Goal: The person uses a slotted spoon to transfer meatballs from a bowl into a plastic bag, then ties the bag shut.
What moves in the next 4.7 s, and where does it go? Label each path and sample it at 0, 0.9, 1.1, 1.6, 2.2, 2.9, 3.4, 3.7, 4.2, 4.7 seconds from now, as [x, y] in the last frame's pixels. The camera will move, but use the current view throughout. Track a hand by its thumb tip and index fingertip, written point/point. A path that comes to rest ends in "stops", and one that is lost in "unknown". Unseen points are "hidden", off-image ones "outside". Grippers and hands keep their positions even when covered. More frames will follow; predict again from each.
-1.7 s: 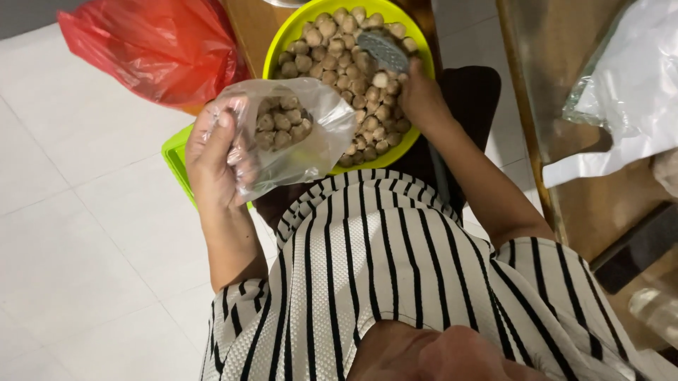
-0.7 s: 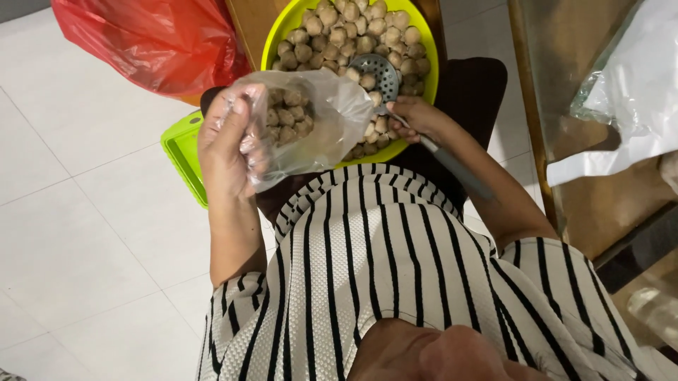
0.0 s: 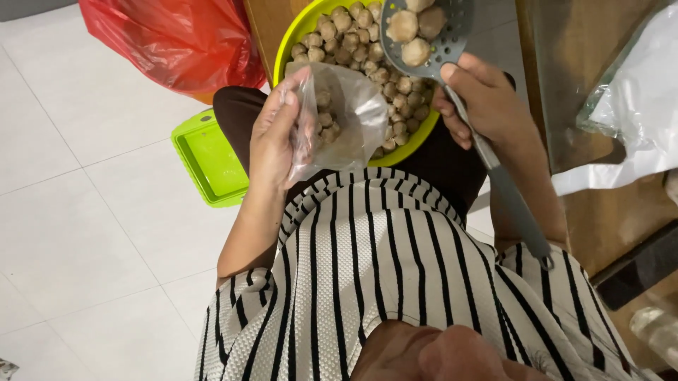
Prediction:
gray slotted spoon: [436, 44] [424, 18] [409, 19] [395, 36] [401, 28] [394, 18] [390, 14] [380, 16] [396, 19] [398, 59]
clear plastic bag of meatballs: [331, 119] [317, 117] [311, 118] [311, 117] [318, 113] [309, 115] [298, 120] [300, 120] stops
left hand: [292, 94]/[305, 69] [267, 112]/[276, 82] [258, 110]/[267, 82] [255, 102]/[264, 78] [262, 98]/[271, 73] [258, 102]/[269, 77] [242, 104]/[255, 81] [245, 101]/[257, 77] [243, 103]/[254, 79] [246, 98]/[259, 76]
right hand: [443, 70]/[449, 91] [439, 42]/[439, 53] [425, 52]/[430, 46] [406, 61]/[407, 68] [415, 55]/[417, 60] [412, 38]/[413, 37] [416, 42]/[418, 12] [413, 47]/[408, 16] [405, 33]/[404, 5] [413, 89]/[420, 80]

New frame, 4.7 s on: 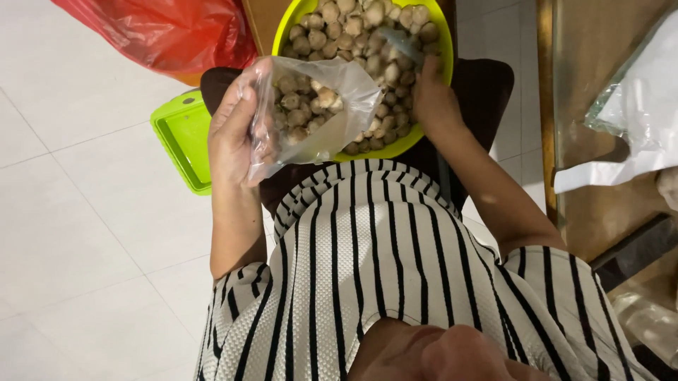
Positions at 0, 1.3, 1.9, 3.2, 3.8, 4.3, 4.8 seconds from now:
gray slotted spoon: [402, 45] [406, 44] [334, 47] [373, 30] [379, 36] [408, 18] [348, 29]
left hand: [250, 89]/[262, 63] [267, 88]/[277, 60] [264, 86]/[275, 56] [240, 85]/[252, 61] [244, 88]/[257, 62] [257, 91]/[266, 59] [256, 87]/[261, 57]
right hand: [416, 78]/[424, 68] [416, 75]/[424, 82] [370, 87]/[363, 93] [392, 61]/[392, 52] [387, 64]/[394, 74] [415, 52]/[410, 60] [386, 73]/[378, 78]

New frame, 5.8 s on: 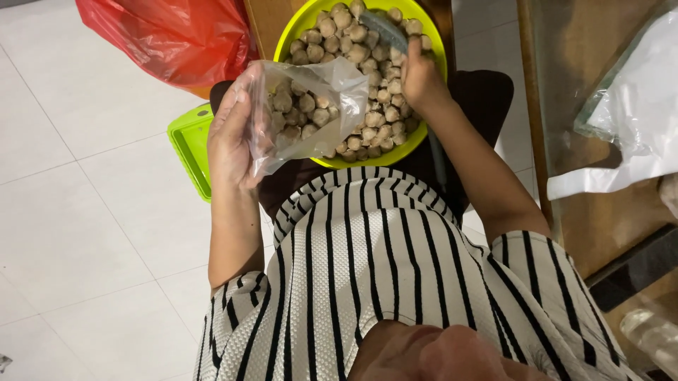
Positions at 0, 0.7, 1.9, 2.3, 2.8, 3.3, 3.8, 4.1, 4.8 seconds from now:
gray slotted spoon: [386, 31] [389, 60] [395, 83] [403, 79] [416, 67] [364, 39] [343, 35] [407, 17] [372, 12]
right hand: [404, 60]/[406, 44] [397, 85]/[404, 92] [403, 109]/[404, 114] [410, 105]/[412, 111] [424, 96]/[427, 103] [388, 74]/[376, 88] [381, 73]/[367, 70] [424, 45]/[421, 51] [390, 38]/[396, 14]

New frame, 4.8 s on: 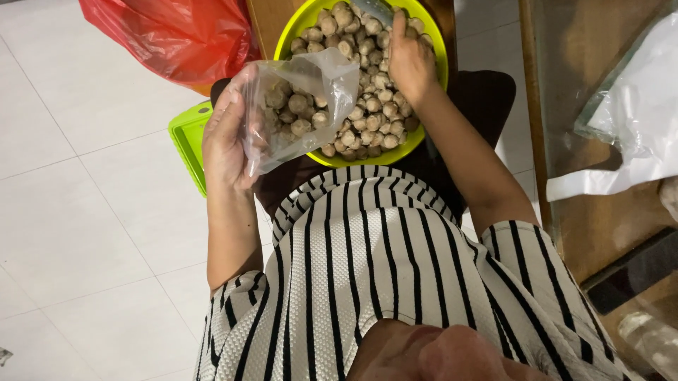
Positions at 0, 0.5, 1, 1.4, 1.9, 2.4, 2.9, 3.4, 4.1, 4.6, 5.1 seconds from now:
gray slotted spoon: [375, 10] [352, 10] [381, 39] [392, 51] [407, 29] [314, 57] [390, 16] [367, 10] [380, 51] [371, 42] [370, 39]
clear plastic bag of meatballs: [297, 109] [297, 106] [301, 106] [301, 106] [305, 108] [301, 121] [299, 109] [251, 122] [245, 116] [245, 116] [253, 112]
left hand: [236, 93]/[249, 69] [233, 89]/[247, 65] [239, 87]/[252, 63] [238, 87]/[251, 63] [245, 91]/[256, 63] [250, 90]/[260, 63] [244, 96]/[256, 68] [178, 114]/[194, 80] [171, 110]/[187, 77] [171, 108]/[188, 76] [185, 103]/[202, 75]
right hand: [393, 36]/[399, 12] [389, 38]/[380, 10] [397, 65]/[403, 64] [399, 76]/[406, 81] [413, 62]/[411, 64] [353, 90]/[344, 93] [409, 35]/[405, 45] [387, 35]/[391, 16] [395, 73]/[389, 68] [383, 67]/[382, 70] [380, 65]/[381, 74]

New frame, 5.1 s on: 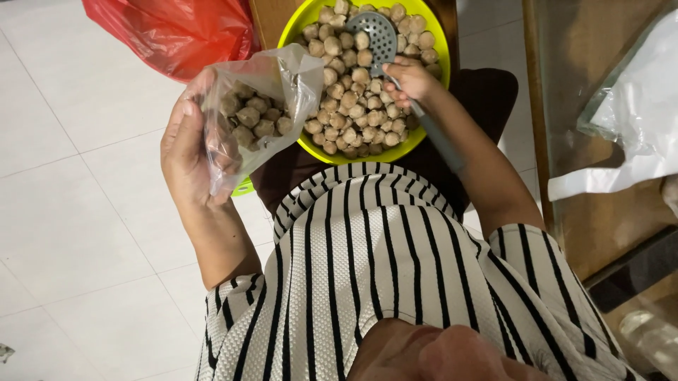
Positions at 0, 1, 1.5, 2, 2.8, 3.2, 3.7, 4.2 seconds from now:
gray slotted spoon: [373, 40] [419, 26] [331, 67] [389, 26] [353, 20] [360, 28] [377, 28] [378, 32]
clear plastic bag of meatballs: [256, 113] [329, 127] [313, 129] [288, 128] [265, 115] [270, 112] [279, 112] [324, 125]
left hand: [189, 104]/[206, 76] [276, 113]/[290, 84] [260, 102]/[270, 75] [226, 116]/[240, 84] [203, 108]/[218, 81] [206, 104]/[224, 79] [224, 106]/[240, 79] [272, 99]/[283, 77]
right hand: [382, 66]/[384, 74] [429, 52]/[421, 63] [371, 100]/[358, 97] [411, 56]/[407, 54] [375, 49]/[376, 31] [375, 50]/[375, 54] [389, 49]/[381, 53] [401, 60]/[387, 72]

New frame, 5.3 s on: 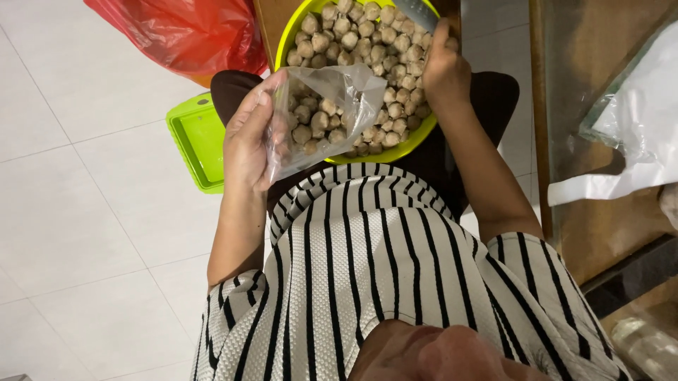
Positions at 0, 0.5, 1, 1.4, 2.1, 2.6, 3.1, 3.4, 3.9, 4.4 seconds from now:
gray slotted spoon: [417, 13] [421, 23] [407, 46] [405, 48] [330, 65] [418, 18] [391, 14] [388, 19] [388, 14] [367, 18]
left hand: [265, 95]/[279, 73] [266, 95]/[280, 73] [268, 92]/[281, 70] [266, 92]/[279, 70] [261, 87]/[276, 66] [252, 95]/[266, 73] stops
right hand: [437, 46]/[446, 19] [434, 53]/[434, 49] [411, 78]/[411, 84] [413, 79]/[408, 80] [366, 97]/[353, 96] [435, 38]/[427, 43] [404, 32]/[408, 26] [402, 41]/[400, 50] [405, 39]/[395, 43] [398, 54]/[379, 46]

